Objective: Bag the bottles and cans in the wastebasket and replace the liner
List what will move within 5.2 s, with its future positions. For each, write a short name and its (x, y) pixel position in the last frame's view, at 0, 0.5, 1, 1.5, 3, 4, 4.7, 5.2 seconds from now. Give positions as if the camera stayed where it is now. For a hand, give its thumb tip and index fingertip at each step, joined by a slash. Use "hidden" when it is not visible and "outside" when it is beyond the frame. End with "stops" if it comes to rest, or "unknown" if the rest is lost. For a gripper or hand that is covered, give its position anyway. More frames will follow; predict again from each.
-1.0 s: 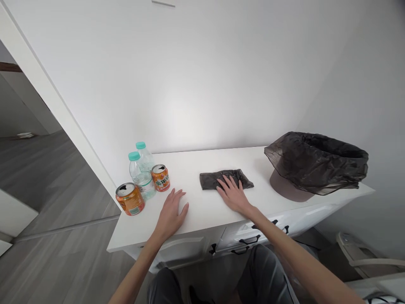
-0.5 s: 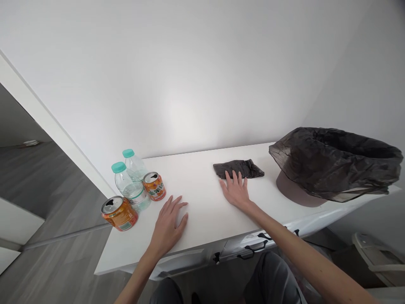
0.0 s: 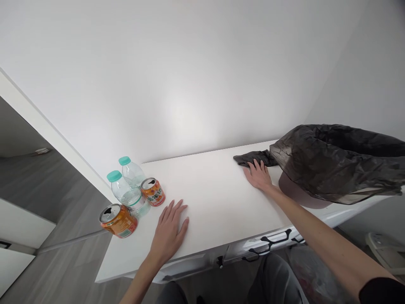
spare black trash bag: (254, 159) (266, 161) stops
mauve plastic wastebasket: (315, 182) (315, 182) (315, 182) (315, 182) (315, 182) hidden (267, 178) (224, 191)
translucent black bin liner: (342, 163) (342, 163) (342, 163) (342, 163) (342, 163) hidden (274, 165) (225, 179)
left hand: (186, 220)/(187, 208) (187, 223)/(188, 208) (186, 231)/(186, 213) (186, 231)/(185, 212) (185, 228)/(184, 211) (186, 227)/(185, 210) (186, 228)/(185, 211) (185, 231)/(186, 214)
right hand: (246, 169)/(250, 163) (246, 185)/(249, 173) (250, 210)/(247, 195) (255, 220)/(249, 202) (265, 224)/(255, 207) unknown

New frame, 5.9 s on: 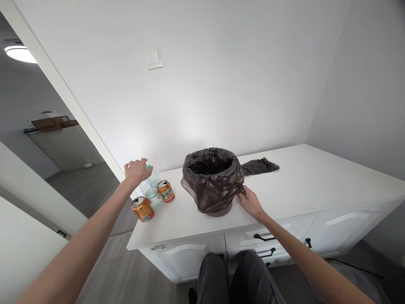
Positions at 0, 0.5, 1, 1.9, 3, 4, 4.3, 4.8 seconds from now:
clear bottle with teal cap: (153, 177) (156, 154) (200, 144) hidden hidden hidden hidden hidden
clear bottle with teal cap: (151, 193) (151, 193) (151, 193) (151, 193) (212, 159) hidden hidden hidden
orange soda can: (166, 192) (166, 192) (166, 192) (166, 192) (166, 192) (173, 189) (184, 147) (205, 171)
left hand: (152, 166)/(147, 161) (151, 148)/(147, 146) (192, 126)/(190, 123) (172, 153)/(169, 152) (214, 154)/(216, 149) (172, 185)/(171, 176) (174, 146)/(163, 130) (162, 175)/(159, 164)

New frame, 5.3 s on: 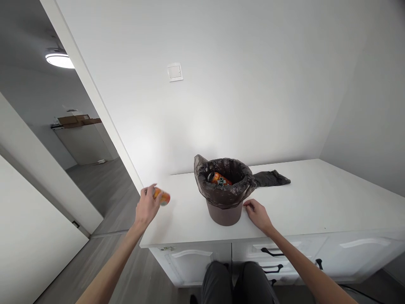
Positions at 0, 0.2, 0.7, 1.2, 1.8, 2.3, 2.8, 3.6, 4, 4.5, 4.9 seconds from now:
translucent black bin liner: (224, 182) (224, 182) (224, 182) (223, 186) (218, 178) (224, 177) (226, 185) (220, 171) (222, 176) (225, 172) (223, 167)
orange soda can: (159, 197) (187, 160) (231, 175) (227, 182) (227, 182) (227, 182) (227, 182) hidden hidden hidden hidden
left hand: (162, 194)/(159, 187) (181, 159)/(177, 156) (221, 182)/(219, 177) (229, 198)/(226, 185) (190, 169)/(187, 169) (173, 180)/(167, 181) (191, 206)/(190, 199) (189, 157)/(194, 154) (187, 157)/(184, 156) (227, 161)/(217, 154) (200, 139)/(201, 135)
right hand: (249, 206)/(244, 206) (249, 206)/(244, 206) (249, 206)/(245, 205) (252, 178)/(251, 183) (240, 151)/(243, 143) (286, 163)/(295, 161) unknown

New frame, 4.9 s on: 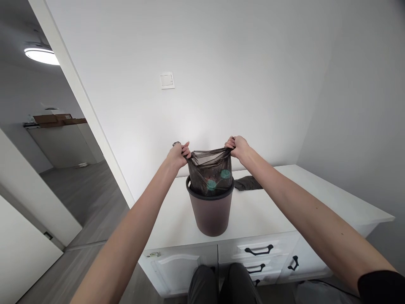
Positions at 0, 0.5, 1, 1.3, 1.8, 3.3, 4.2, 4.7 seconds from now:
translucent black bin liner: (210, 172) (199, 136) (140, 223) (154, 216) (168, 221) (154, 237) (169, 229) (180, 228)
left hand: (189, 146)/(190, 142) (142, 92)/(142, 88) (110, 160)/(112, 169) (143, 181)/(140, 181) (168, 189)/(162, 185) (136, 187)/(139, 192) (158, 213)/(163, 205) (169, 210)/(172, 204)
right hand: (228, 139)/(236, 136) (233, 81)/(237, 81) (139, 166)/(157, 169) (150, 179)/(157, 186) (164, 193)/(166, 197) (136, 216)/(141, 199) (155, 186)/(155, 199) (159, 189)/(165, 201)

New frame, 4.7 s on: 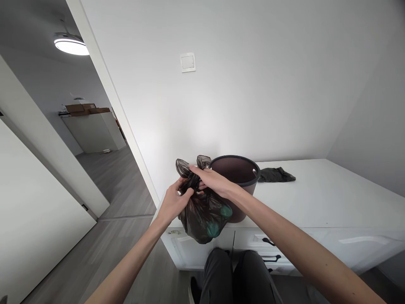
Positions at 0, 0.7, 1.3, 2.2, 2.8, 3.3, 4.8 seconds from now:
mauve plastic wastebasket: (235, 187) (235, 187) (235, 187) (235, 187) (235, 187) (235, 187) (228, 180)
translucent black bin liner: (204, 207) (194, 215) (189, 210) (185, 207) (231, 259) (330, 199) (318, 194)
left hand: (195, 189)/(196, 184) (184, 186)/(180, 197) (184, 163)/(187, 168) (168, 169)/(174, 172) (162, 193)/(167, 196) (188, 204)/(188, 206) (190, 203)/(191, 204)
right hand: (186, 168)/(191, 180) (194, 182)/(196, 180) (189, 173)/(184, 173) (202, 209)/(200, 204) (231, 226)/(245, 237) (350, 195)/(354, 199) (231, 204)/(240, 185)

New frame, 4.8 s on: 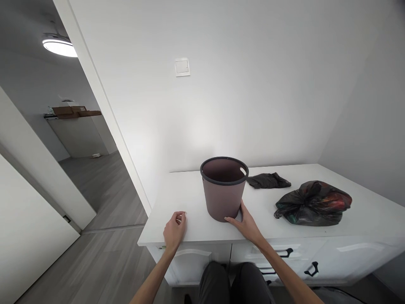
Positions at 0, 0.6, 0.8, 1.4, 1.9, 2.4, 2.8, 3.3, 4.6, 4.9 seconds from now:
spare black trash bag: (268, 181) (268, 181) (265, 177) (277, 234) outside outside hidden hidden hidden hidden
left hand: (184, 214)/(185, 216) (184, 215)/(185, 217) (183, 215)/(183, 216) (211, 224)/(209, 216) (252, 274)/(242, 282) (198, 233)/(192, 234) (260, 281)/(245, 259) (222, 272)/(221, 249) outside/(68, 282) unknown
right hand: (228, 215)/(237, 193) (245, 190)/(248, 188) (247, 190)/(250, 189) (287, 242)/(284, 240) (311, 265)/(298, 250) (331, 283)/(305, 253) (292, 288)/(272, 248) (287, 281)/(273, 255) (198, 241)/(198, 236) (210, 206)/(213, 202)

